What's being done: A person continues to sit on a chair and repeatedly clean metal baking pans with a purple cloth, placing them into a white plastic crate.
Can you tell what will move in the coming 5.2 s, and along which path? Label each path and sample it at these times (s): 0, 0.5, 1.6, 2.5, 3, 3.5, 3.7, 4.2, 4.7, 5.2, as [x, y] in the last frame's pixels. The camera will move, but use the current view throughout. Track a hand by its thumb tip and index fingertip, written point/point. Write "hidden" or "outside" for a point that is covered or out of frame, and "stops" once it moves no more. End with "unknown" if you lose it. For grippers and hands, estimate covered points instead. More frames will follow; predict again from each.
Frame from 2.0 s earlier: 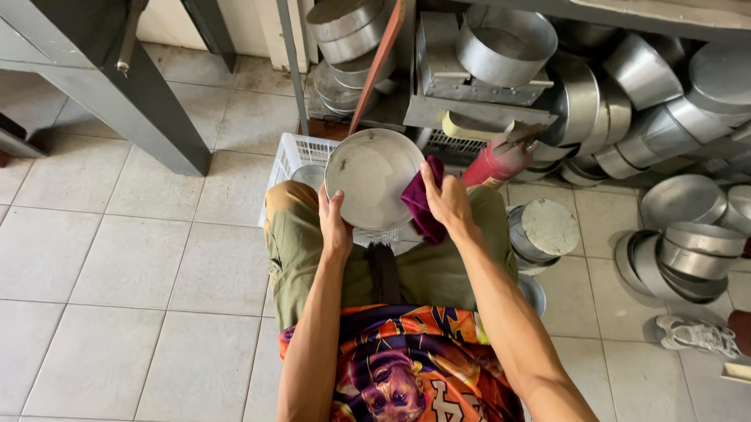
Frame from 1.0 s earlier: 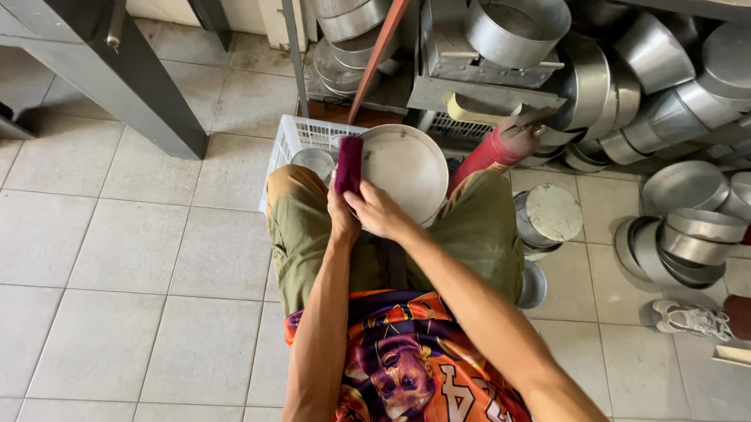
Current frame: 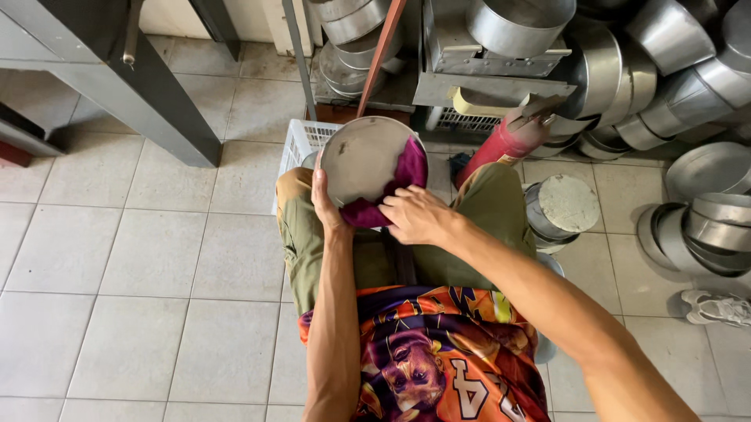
purple cloth: [393, 190] [381, 210] [396, 192] [384, 191] [392, 190] [423, 162] [415, 161] [400, 147] [379, 189] [376, 182]
round metal baking pan with dark spots: [372, 171] [383, 175] [391, 163] [382, 160] [387, 163] [399, 171] [408, 176] [403, 169] [396, 167] [396, 174]
left hand: [321, 176]/[321, 157] [333, 174]/[334, 152] [355, 173]/[341, 168] [343, 171]/[346, 167] [354, 164]/[337, 167] [354, 176]/[351, 153] [362, 178]/[360, 156] [364, 178]/[357, 153] [350, 176]/[347, 154] [345, 175]/[346, 154]
right hand: [392, 232]/[395, 225] [379, 247]/[368, 230] [377, 247]/[359, 206] [374, 235]/[372, 213] [366, 216]/[364, 211] [435, 199]/[438, 191] [426, 187]/[429, 175] [412, 176]/[405, 161] [384, 207]/[368, 189] [370, 218]/[356, 208]

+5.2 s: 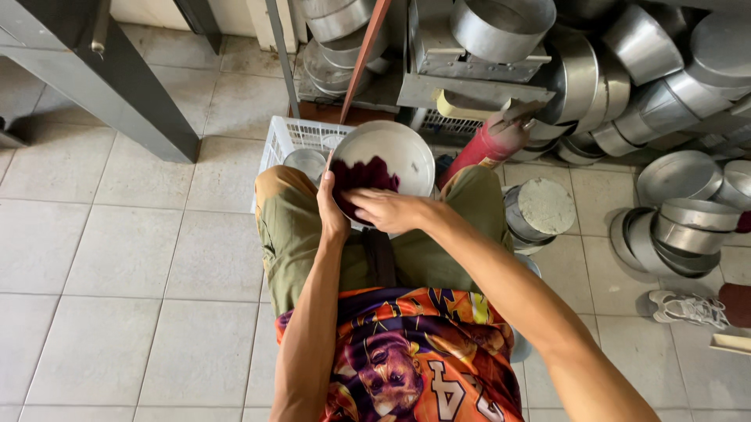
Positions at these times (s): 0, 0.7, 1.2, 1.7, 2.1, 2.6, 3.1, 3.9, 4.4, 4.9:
purple cloth: [361, 182] [380, 156] [376, 160] [382, 210] [358, 183] [410, 183] [369, 174] [364, 203] [450, 202] [604, 281]
round metal baking pan with dark spots: [381, 173] [385, 177] [387, 180] [388, 183] [395, 178] [387, 178] [388, 193] [382, 177] [417, 150] [587, 232]
left hand: [330, 173]/[331, 152] [337, 179]/[338, 157] [338, 179]/[342, 159] [344, 184]/[343, 159] [343, 178]/[349, 152] [342, 178]/[343, 156] [337, 179]/[350, 167] [341, 189]/[335, 164] [421, 216]/[417, 180] [584, 233]/[580, 198]
right hand: [354, 218]/[341, 207] [366, 183]/[361, 171] [370, 189]/[354, 173] [398, 227]/[393, 212] [355, 164]/[352, 155] [408, 208]/[411, 203] [376, 200]/[360, 195] [354, 199]/[348, 181] [446, 173]/[444, 156] [581, 275]/[583, 268]

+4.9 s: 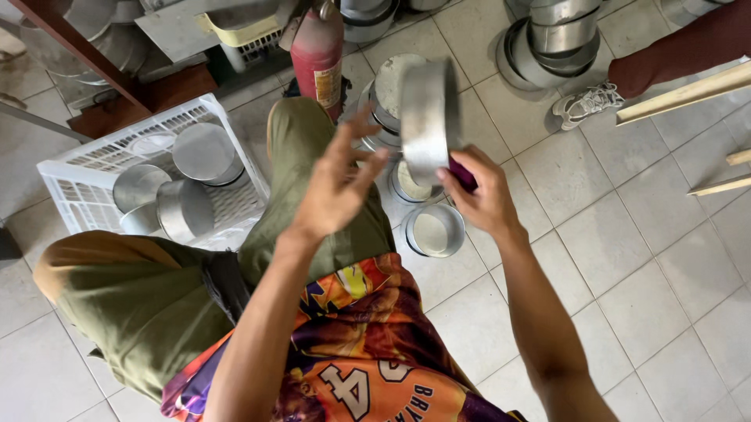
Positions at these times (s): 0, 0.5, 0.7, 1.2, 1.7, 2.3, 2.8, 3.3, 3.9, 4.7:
purple cloth: [462, 175] [455, 135] [433, 99] [420, 99] [431, 103] [433, 194] [421, 191] [371, 88] [187, 174] [176, 142]
round metal baking pan with dark spots: [428, 123] [444, 100] [425, 66] [416, 74] [419, 77] [436, 165] [425, 166] stops
round metal baking pan: [185, 211] [185, 211] [185, 211] [185, 211] [185, 211] [185, 211] [185, 211] [185, 211] [178, 204] [176, 185]
left hand: [390, 161]/[374, 112] [430, 163]/[414, 134] [421, 141]/[410, 119] [427, 160]/[429, 155] [422, 159]/[424, 153] [407, 151]/[413, 146] [410, 149]/[415, 142] [284, 103]/[292, 86] [199, 220]/[163, 218] [104, 195]/[126, 195]
right hand: [438, 180]/[438, 171] [429, 155]/[424, 141] [413, 119]/[406, 106] [411, 121]/[405, 107] [427, 126]/[424, 113] [418, 206]/[423, 196] [410, 198]/[429, 189] [386, 106]/[402, 83] [199, 181]/[185, 154] [191, 139]/[189, 116]

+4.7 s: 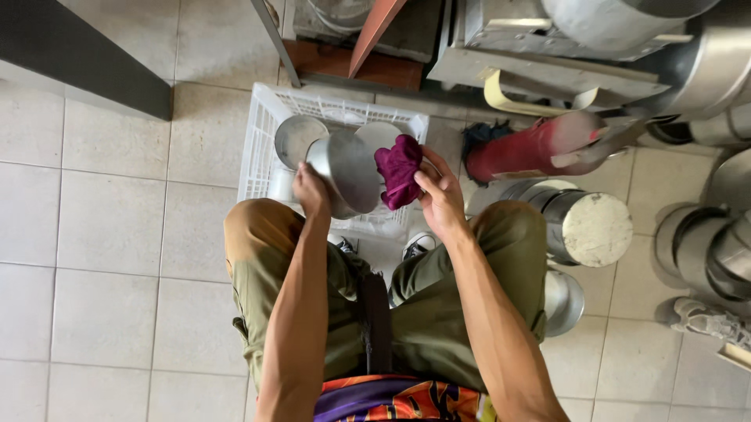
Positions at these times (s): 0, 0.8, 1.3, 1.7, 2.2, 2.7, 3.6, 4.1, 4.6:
purple cloth: [399, 171] [371, 206] [389, 192] [388, 169] [354, 191] [371, 213] [386, 202] [393, 201] [392, 206]
round metal baking pan: [346, 173] [416, 197] [382, 192] [387, 192] [399, 187] [399, 186] [384, 212] stops
left hand: [303, 163]/[312, 166] [347, 188]/[366, 190] [320, 193]/[340, 192] [325, 190]/[343, 188] [332, 190]/[352, 188] [343, 198]/[366, 198] [353, 210]/[371, 224] [352, 211]/[380, 219] [354, 212]/[389, 204]
right hand: [417, 181]/[423, 155] [347, 266]/[331, 227] [393, 201]/[403, 163] [380, 179]/[377, 145] [331, 210]/[325, 174] [350, 241]/[352, 204] [378, 229]/[370, 201] [372, 221]/[381, 184] [400, 199]/[394, 173]

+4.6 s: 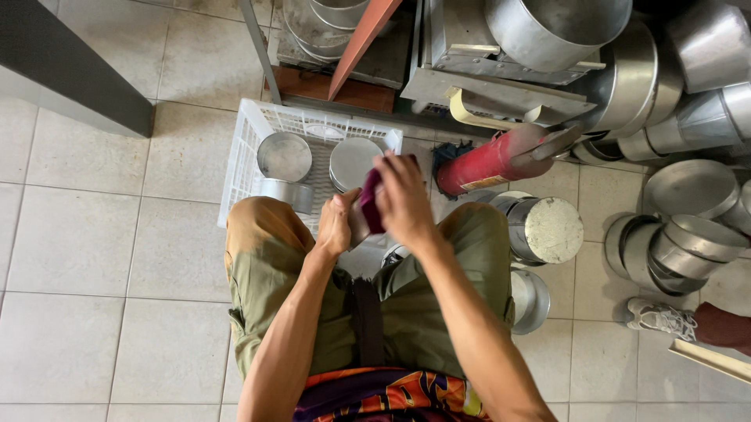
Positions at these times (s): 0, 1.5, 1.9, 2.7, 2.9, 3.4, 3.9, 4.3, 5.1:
purple cloth: [375, 197] [428, 206] [400, 205] [385, 195] [369, 196] [387, 193] [406, 204] [430, 196] [397, 197]
round metal baking pan: [368, 213] [383, 199] [366, 213] [354, 210] [358, 215] [355, 212] [364, 219] [380, 204] [361, 215]
left hand: [341, 204]/[371, 201] [328, 178]/[340, 202] [346, 190]/[339, 220] [328, 183]/[329, 227] [338, 184]/[339, 222] [333, 177]/[328, 219] [331, 180]/[337, 211] [323, 174]/[329, 206] [330, 184]/[323, 222]
right hand: [383, 190]/[376, 167] [439, 177]/[425, 174] [402, 201]/[392, 178] [388, 197]/[401, 170] [345, 227]/[354, 193] [372, 206]/[382, 175] [406, 188]/[404, 208] [441, 178]/[428, 176] [403, 199]/[395, 181]

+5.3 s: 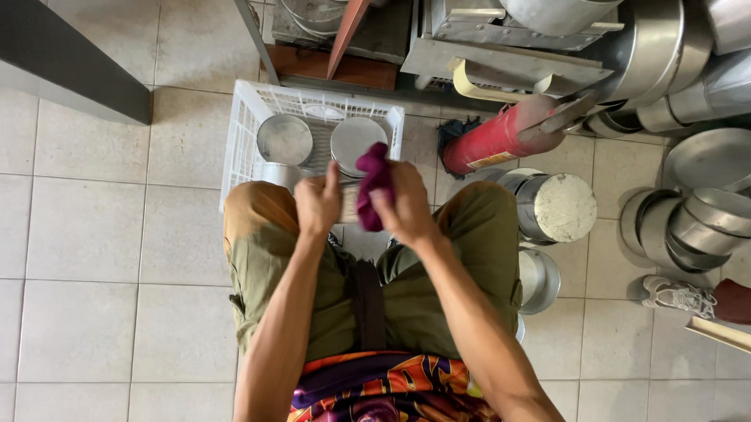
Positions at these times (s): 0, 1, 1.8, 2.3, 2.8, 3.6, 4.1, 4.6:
purple cloth: [374, 185] [402, 187] [401, 174] [403, 162] [390, 158] [378, 152] [406, 148] [439, 156]
round metal baking pan: [356, 202] [365, 203] [365, 196] [364, 192] [360, 190] [360, 175] [343, 158] [374, 160]
left hand: [338, 169]/[333, 211] [338, 170]/[342, 206] [335, 174]/[338, 201] [319, 167]/[333, 207] [325, 168]/[332, 199] [330, 199]/[341, 193] [310, 187]/[325, 174] [298, 165]/[323, 173]
right hand: [360, 197]/[359, 187] [402, 178]/[406, 199] [391, 189]/[386, 174] [409, 175]/[406, 158] [396, 165]/[407, 143] [382, 162]/[395, 127] [423, 168]/[433, 152] [433, 161]/[418, 170]

